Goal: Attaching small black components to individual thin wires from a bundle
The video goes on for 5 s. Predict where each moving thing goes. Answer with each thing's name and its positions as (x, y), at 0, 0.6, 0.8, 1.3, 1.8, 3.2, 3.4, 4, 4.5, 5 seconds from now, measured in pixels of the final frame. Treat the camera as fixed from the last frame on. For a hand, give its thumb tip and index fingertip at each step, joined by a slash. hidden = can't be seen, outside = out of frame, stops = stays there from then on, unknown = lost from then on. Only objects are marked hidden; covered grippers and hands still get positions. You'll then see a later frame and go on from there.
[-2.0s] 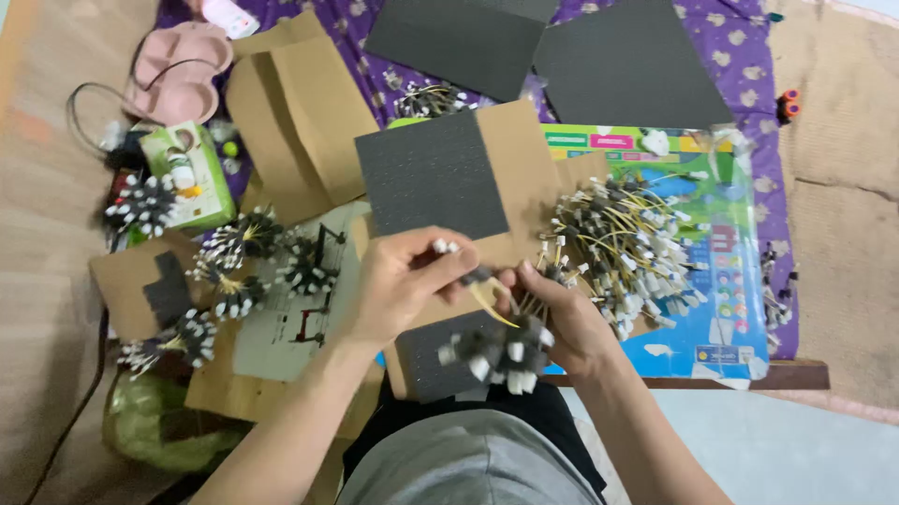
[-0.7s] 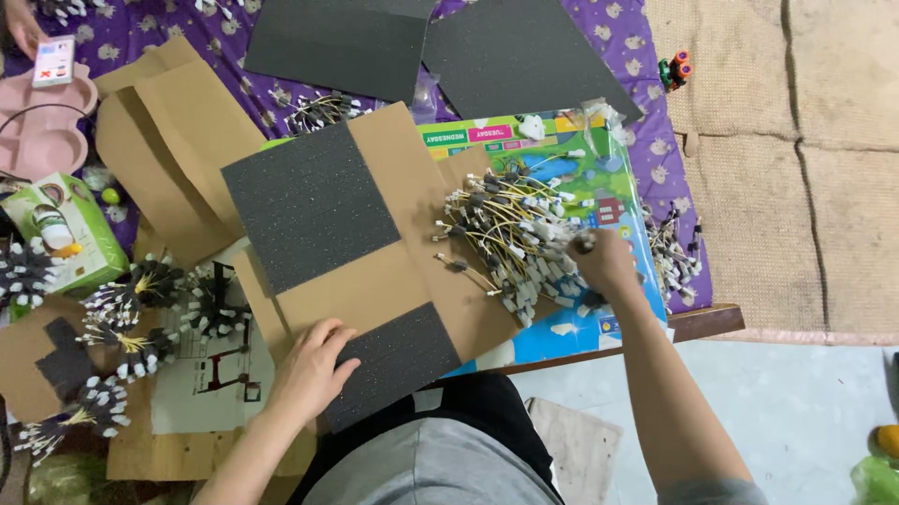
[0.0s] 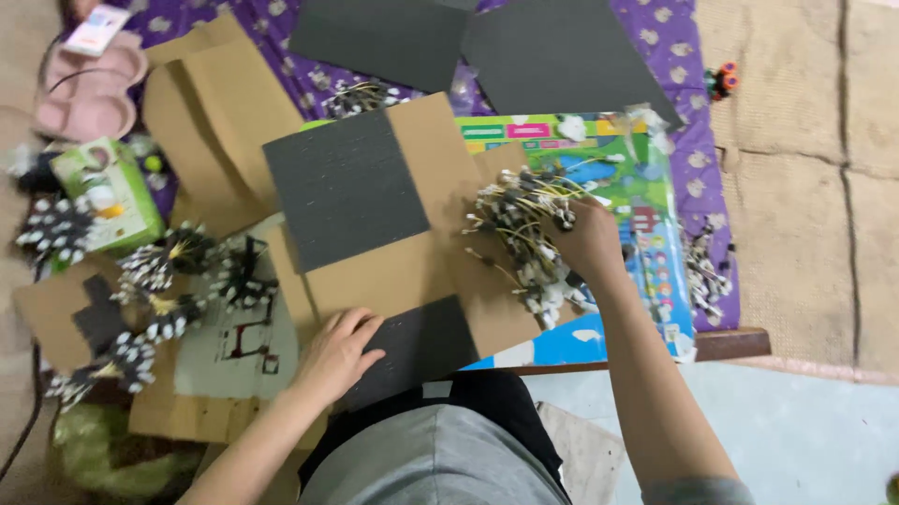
bundle of foam-wrapped wires: (565, 231) (612, 227) (597, 258) (527, 302) (512, 314) (477, 286) (480, 284) (547, 322) (667, 335) (531, 370)
thin yellow wire with white connectors: hidden hidden hidden hidden hidden (449, 240) (447, 237) (482, 250) (636, 288) (462, 322)
small black foam strip: hidden hidden hidden hidden (369, 344) (356, 310) (364, 311) (419, 314) (419, 317) (407, 275)
left hand: (380, 354)/(382, 321) (366, 354)/(362, 338) (367, 353)/(358, 347) (372, 355)/(363, 344) (383, 358)/(366, 340) (359, 332)/(354, 312) (366, 339)/(361, 316) (422, 350)/(419, 311) (422, 344)/(419, 324) (435, 299)/(414, 272)
right hand: (546, 226)/(560, 216) (569, 201)/(593, 222) (546, 236)/(565, 248) (490, 278)/(501, 273) (484, 306)/(500, 299) (457, 275)/(467, 264) (459, 274)/(472, 269) (521, 298)/(514, 285) (654, 304)/(659, 317) (499, 356)/(502, 358)

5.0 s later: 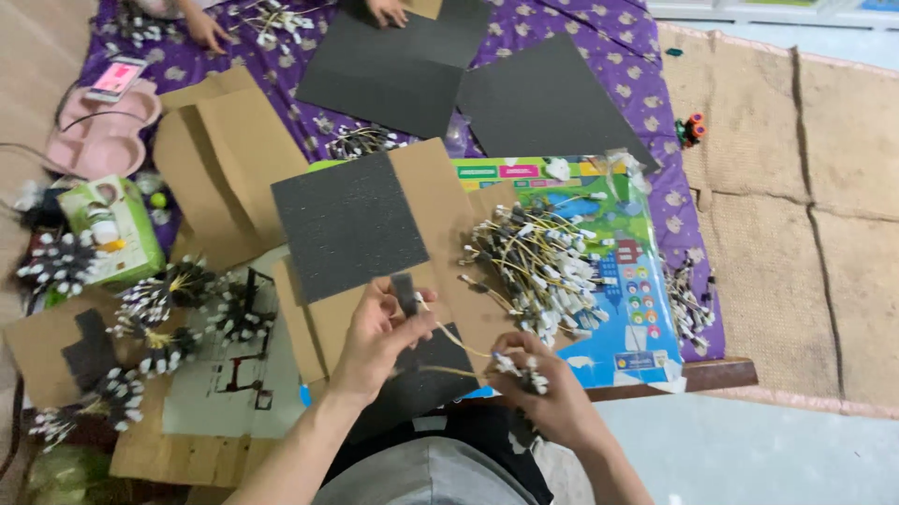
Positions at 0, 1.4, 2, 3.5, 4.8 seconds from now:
bundle of foam-wrapped wires: (523, 386) (475, 357) (462, 361) (441, 370) (461, 378)
thin yellow wire with white connectors: (457, 341) (398, 327) (382, 316) (350, 304) (381, 339)
small black foam strip: (405, 295) (159, 398) (164, 398) (388, 334) (400, 345)
left hand: (431, 317)/(412, 293) (191, 392)/(169, 399) (180, 390)/(184, 401) (379, 342)/(371, 371) (379, 357)/(380, 340)
right hand: (492, 373)/(495, 376) (446, 319)/(438, 315) (437, 318)/(434, 319) (409, 340)/(418, 335) (424, 336)/(443, 347)

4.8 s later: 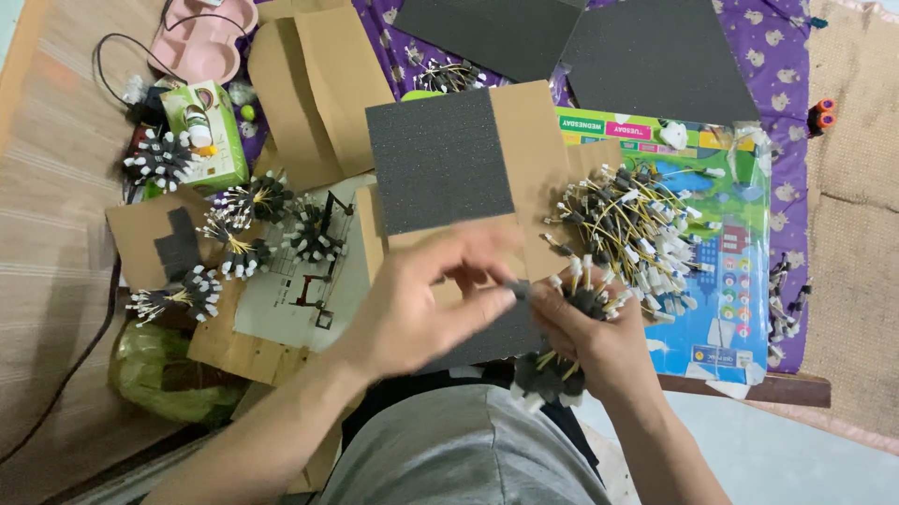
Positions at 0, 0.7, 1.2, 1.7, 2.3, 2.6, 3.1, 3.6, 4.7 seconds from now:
bundle of foam-wrapped wires: (569, 337) (565, 336) (563, 337) (551, 333) (580, 347) (589, 344) (607, 332) (620, 299) (688, 318)
thin yellow wire with white connectors: (499, 281) (458, 251) (435, 280) (507, 311) hidden hidden hidden hidden hidden
small black foam strip: (518, 290) (517, 269) (506, 289) hidden hidden hidden hidden hidden hidden
left hand: (507, 298)/(513, 281) (498, 300)/(512, 245) (506, 319)/(516, 265) (521, 357)/(492, 373) (610, 275)/(602, 270) (606, 256)/(610, 270) (637, 269)/(637, 254) (688, 243)/(659, 265) (664, 299)/(660, 306)
right hand: (534, 287)/(554, 302) (538, 299)/(547, 299) (537, 287)/(537, 303) (519, 262)/(508, 267) (549, 303)/(545, 295) (585, 275)/(542, 271) (633, 238)/(567, 265) (646, 216)/(598, 217) (673, 268)/(664, 239)

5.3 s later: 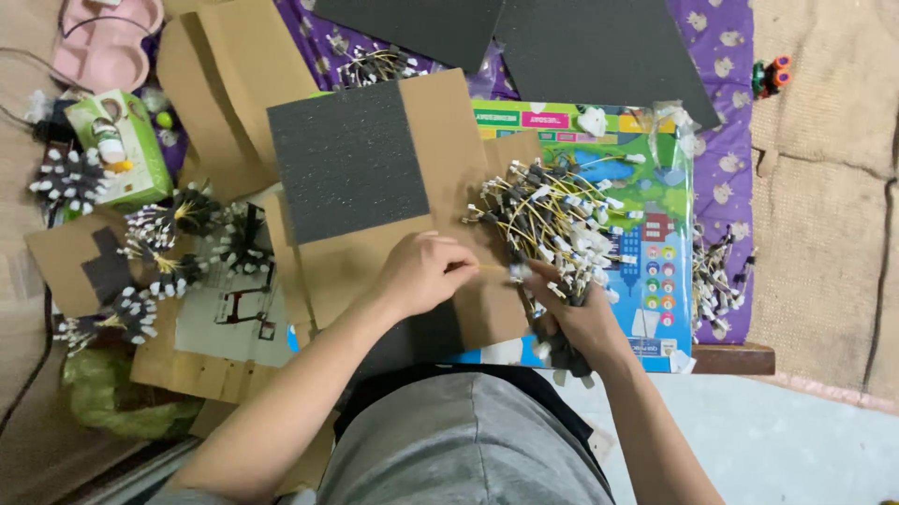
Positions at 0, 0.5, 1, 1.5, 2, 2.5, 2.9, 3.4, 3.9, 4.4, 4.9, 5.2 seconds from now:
bundle of foam-wrapped wires: (565, 316) (500, 327) (490, 337) (510, 345) (523, 356) (540, 371) (550, 375) (563, 371) (574, 356) (564, 366) (554, 382) (551, 375)
thin yellow wire with white connectors: (489, 269) (427, 350) (413, 352) (410, 275) (430, 289) (422, 311) (416, 322) (437, 347) (456, 285) (436, 304) (416, 336) (507, 367)
small black foam strip: hidden hidden (382, 292) (413, 340) (445, 350) (472, 321) (473, 317) (479, 302) (498, 321) (494, 305) (488, 337) hidden
left hand: (476, 266)/(474, 273) (430, 302)/(426, 278) (391, 269)/(393, 268) (442, 314)/(432, 291) (464, 307)/(450, 302) (466, 334)/(465, 305) (432, 287)/(476, 277) (490, 308)/(490, 239) (480, 349)/(501, 345) (491, 356)/(492, 285) (489, 355)/(491, 325) (521, 394)/(493, 397)
right hand: (527, 282)/(528, 264) (454, 338)/(441, 309) (442, 342)/(453, 337) (468, 299)/(459, 285) (478, 320)/(484, 303) (496, 335)/(491, 321) (503, 342)/(502, 322) (501, 353)/(508, 325) (524, 307)/(529, 294) (504, 336)/(516, 312) (509, 324)/(509, 341) (494, 331)/(486, 302)

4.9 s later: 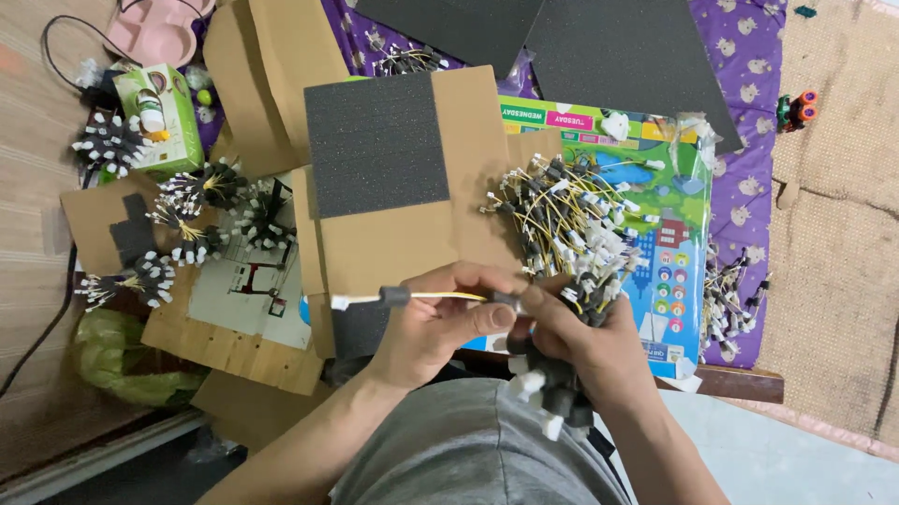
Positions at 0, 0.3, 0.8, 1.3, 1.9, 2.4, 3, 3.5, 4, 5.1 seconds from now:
bundle of foam-wrapped wires: (566, 351) (563, 350) (543, 346) (477, 347) (475, 342) (487, 336) (609, 276) (644, 295) (628, 296) (617, 315)
thin yellow wire with white connectors: (435, 295) (519, 340) hidden hidden hidden hidden hidden hidden hidden hidden
thin yellow wire with white connectors: hidden hidden hidden hidden hidden hidden hidden (575, 278) (554, 287) (557, 249)
small black foam strip: hidden hidden hidden hidden (449, 294) (381, 229) (450, 298) (508, 305) (517, 311) (563, 278)
left hand: (505, 316)/(509, 290) (532, 365)/(503, 367) (526, 349)/(515, 353) (445, 312)/(450, 284) (456, 312)/(461, 281) (367, 224)/(362, 207) (473, 284)/(477, 269) (538, 281)/(538, 276) (552, 286)/(547, 272) (577, 271)/(551, 221)
right hand: (526, 291)/(524, 310) (509, 302)/(503, 278) (495, 311)/(493, 310) (483, 356)/(469, 335) (487, 353)/(472, 334) (485, 355)/(488, 348) (573, 250)/(590, 271) (609, 254)/(613, 251) (606, 253)/(603, 249) (574, 282)/(581, 278)

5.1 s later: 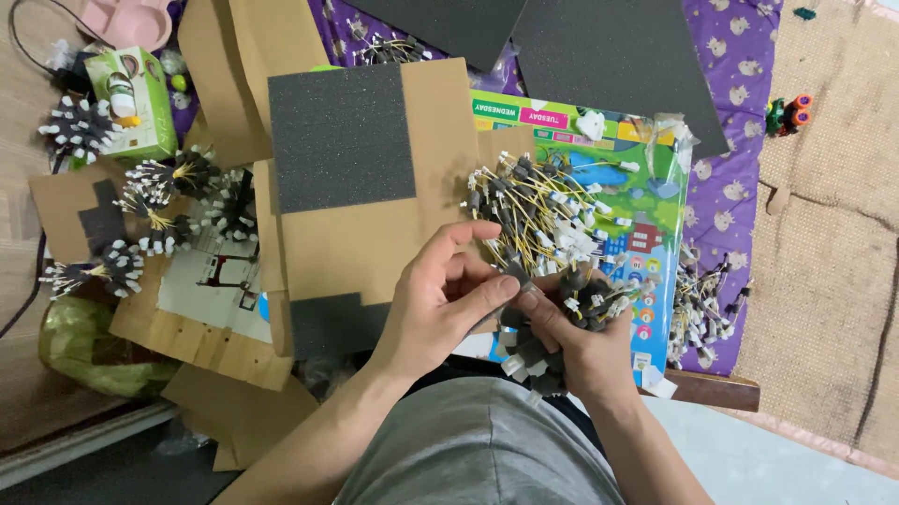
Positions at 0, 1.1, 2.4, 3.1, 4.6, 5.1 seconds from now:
bundle of foam-wrapped wires: (565, 330) (585, 341) (600, 336) (590, 339) (433, 343) (496, 334)
thin yellow wire with white connectors: (503, 260) (445, 290) hidden (458, 264) hidden hidden
small black foam strip: (503, 292) (505, 293) (536, 315) (521, 281) hidden hidden
small black foam strip: hidden hidden hidden hidden (332, 306) (145, 260)
left hand: (515, 286)/(495, 231) (486, 275)/(505, 256) (528, 337)/(542, 327) (518, 327)/(535, 283) (371, 312)/(367, 296) (108, 266)/(94, 247)
right hand: (522, 294)/(531, 290) (523, 322)/(528, 320) (545, 305)/(554, 302) (534, 308)/(537, 299) (444, 350)/(418, 311) (510, 335)/(497, 337)

